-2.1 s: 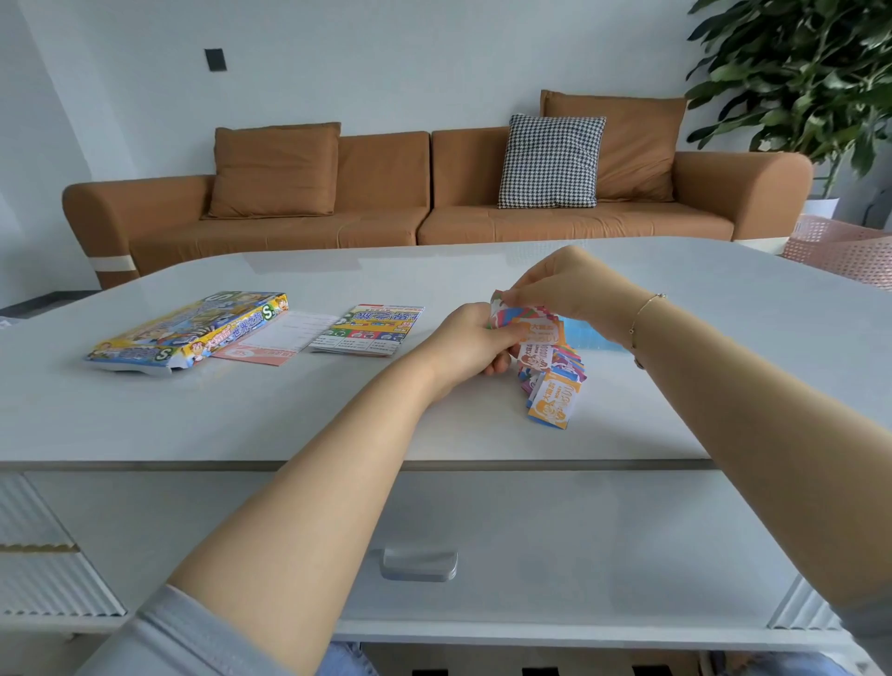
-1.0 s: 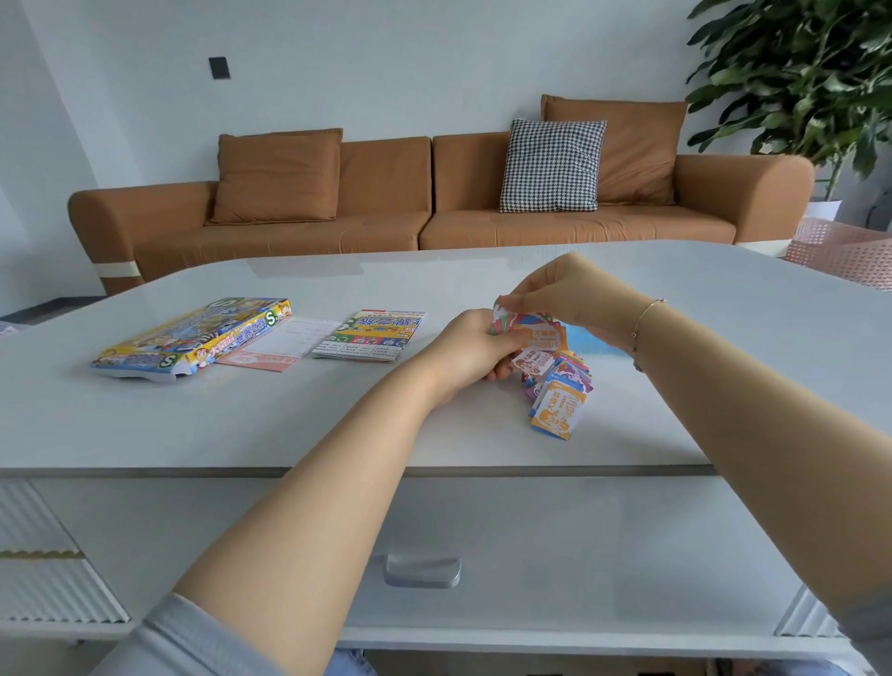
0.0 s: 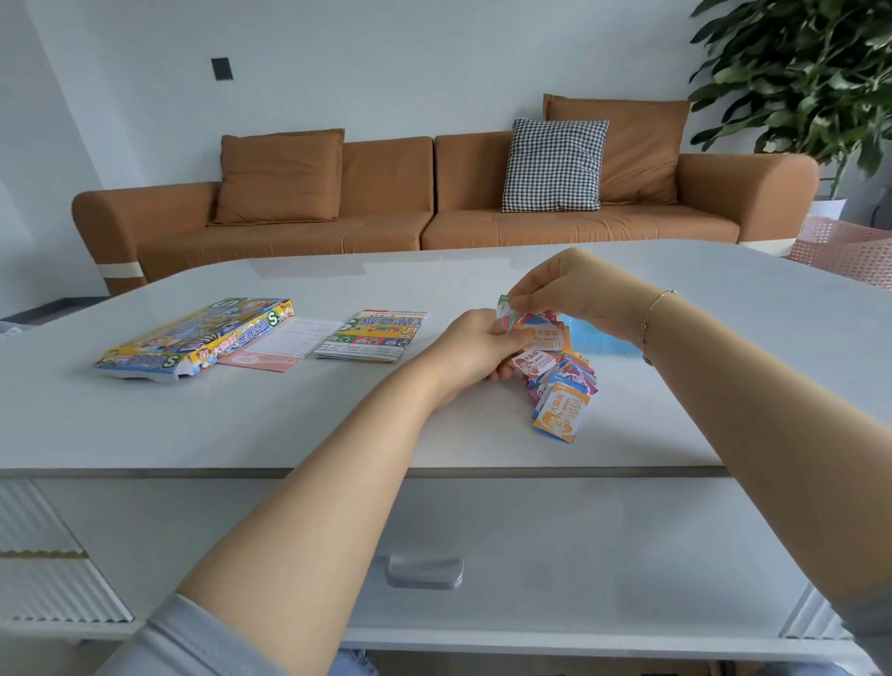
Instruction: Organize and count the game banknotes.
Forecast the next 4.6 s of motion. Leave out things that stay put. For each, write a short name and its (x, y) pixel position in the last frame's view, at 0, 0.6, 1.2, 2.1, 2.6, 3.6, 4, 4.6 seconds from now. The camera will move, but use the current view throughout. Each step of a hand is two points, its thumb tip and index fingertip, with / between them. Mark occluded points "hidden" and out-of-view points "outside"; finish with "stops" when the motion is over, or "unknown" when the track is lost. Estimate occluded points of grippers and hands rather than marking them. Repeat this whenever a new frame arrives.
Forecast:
stack of colorful game banknotes: (548, 357) (546, 355) (545, 347) (540, 332) (537, 320) (520, 332) stops
left hand: (527, 330)/(529, 340) (525, 328)/(522, 342) (528, 328)/(528, 342) (525, 329)/(520, 343) (522, 313)/(494, 334) (515, 336)/(504, 338) (512, 333)/(496, 343) (510, 330)/(496, 338)
right hand: (511, 303)/(503, 303) (547, 299)/(578, 334) (554, 383)/(600, 378) (567, 326)/(575, 327) (566, 319)/(551, 332) (533, 342)/(541, 358) (536, 306)/(512, 289) (544, 322)/(543, 330)

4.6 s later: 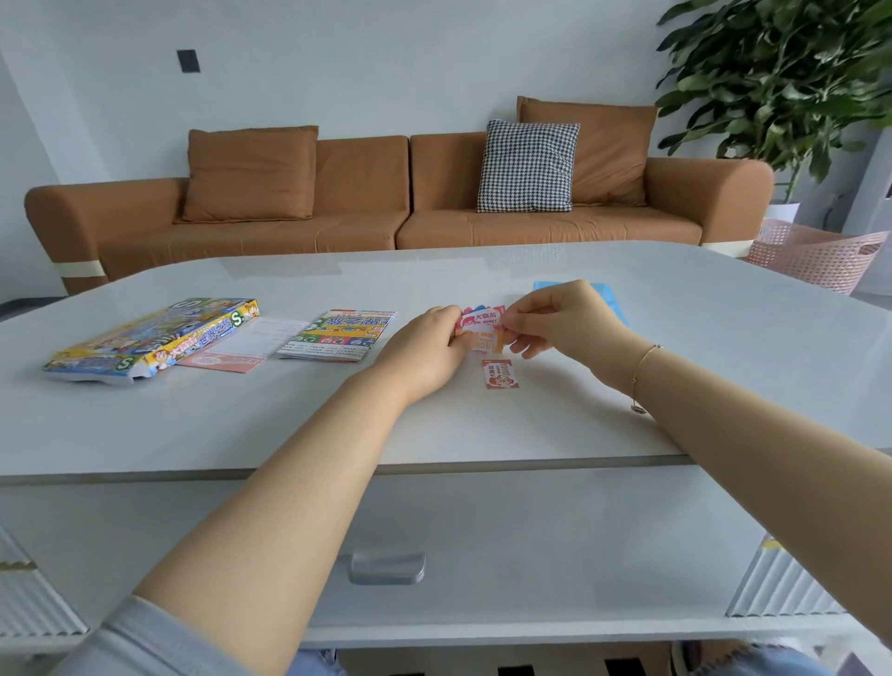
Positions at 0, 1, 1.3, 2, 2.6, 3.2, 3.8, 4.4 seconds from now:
left hand: (473, 328)/(459, 337) (473, 337)/(469, 308) (470, 329)/(475, 304) (472, 337)/(463, 329) (464, 338)/(468, 308) (466, 336)/(479, 304) (458, 330)/(468, 278) (454, 334)/(459, 331)
right hand: (506, 320)/(504, 329) (503, 309)/(489, 292) (505, 305)/(503, 282) (523, 335)/(507, 346) (506, 300)/(494, 304) (524, 326)/(508, 330) (509, 324)/(494, 309) (509, 319)/(493, 300)

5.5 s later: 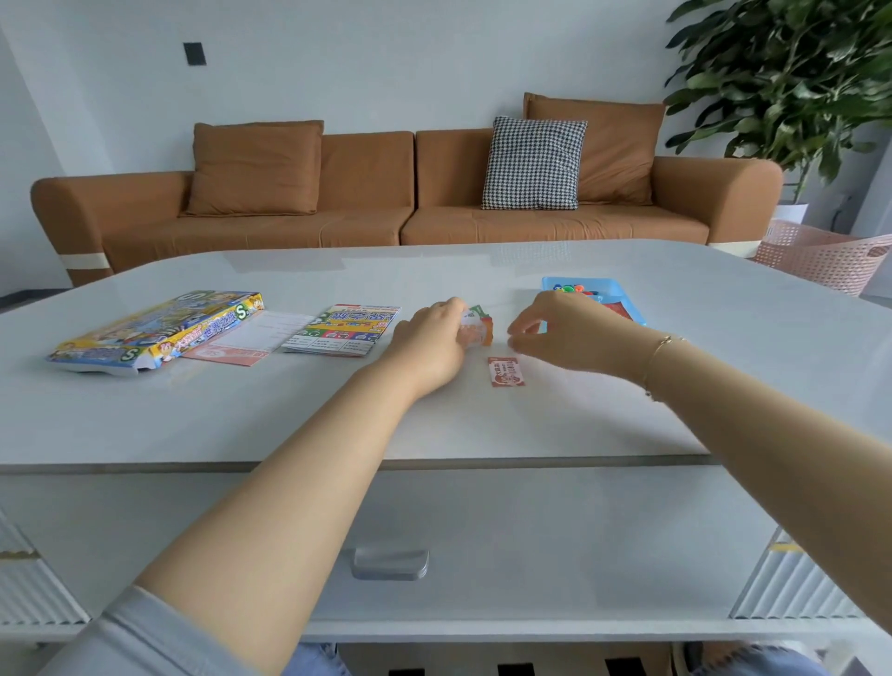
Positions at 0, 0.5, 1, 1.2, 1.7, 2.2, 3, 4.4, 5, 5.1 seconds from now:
stack of colorful game banknotes: (475, 328) (464, 310) (469, 321) (471, 313) (480, 327) (480, 333) (483, 331) stops
single red and white game banknote: (506, 371) (498, 318) (499, 304) (498, 302) hidden hidden hidden hidden hidden hidden
left hand: (469, 325)/(460, 319) (474, 303)/(479, 307) (484, 298)/(491, 312) (476, 310)/(485, 308) (466, 324)/(462, 322) (469, 327)/(472, 318) (481, 334)/(483, 308) (469, 333)/(475, 314) stops
right hand: (509, 336)/(506, 336) (505, 331)/(514, 330) (490, 311)/(508, 321) (494, 312)/(504, 319) (507, 328)/(508, 338) (493, 337)/(499, 336) (491, 340)/(504, 335) (506, 331)/(489, 315) (508, 318)/(495, 293) (516, 328)/(517, 323)

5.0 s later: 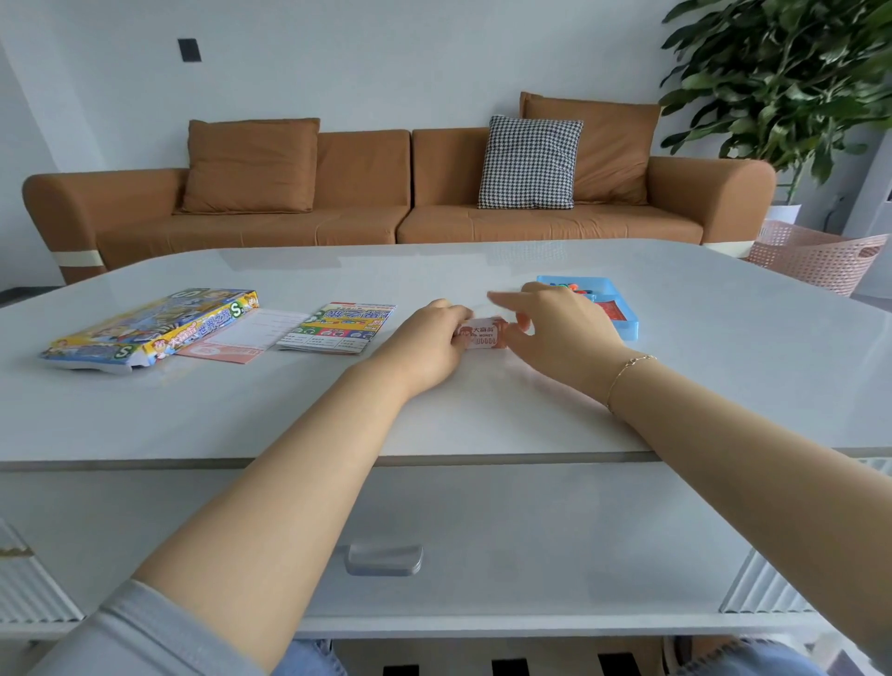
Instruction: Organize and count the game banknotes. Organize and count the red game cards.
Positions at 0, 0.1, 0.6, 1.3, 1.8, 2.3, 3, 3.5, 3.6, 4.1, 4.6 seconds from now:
stack of colorful game banknotes: (479, 333) (482, 333) (482, 335) (474, 326) (447, 325) (259, 352) (274, 362) (252, 368) stops
left hand: (466, 331)/(470, 311) (466, 330)/(472, 311) (464, 330)/(480, 318) (490, 343)/(494, 301) (471, 344)/(458, 331) (284, 364)/(266, 366) (261, 316)/(260, 330) (478, 315)/(494, 314) (511, 323)/(527, 316) (544, 336)/(558, 307) (544, 338)/(556, 309)
right hand: (502, 316)/(490, 292) (510, 326)/(512, 321) (498, 320)/(499, 335) (495, 324)/(491, 326) (466, 327)/(474, 325) (449, 329)/(444, 336) (483, 304)/(470, 331) (630, 288)/(602, 295) (647, 299)/(603, 298) (611, 323)/(589, 315) (612, 307)/(623, 314)

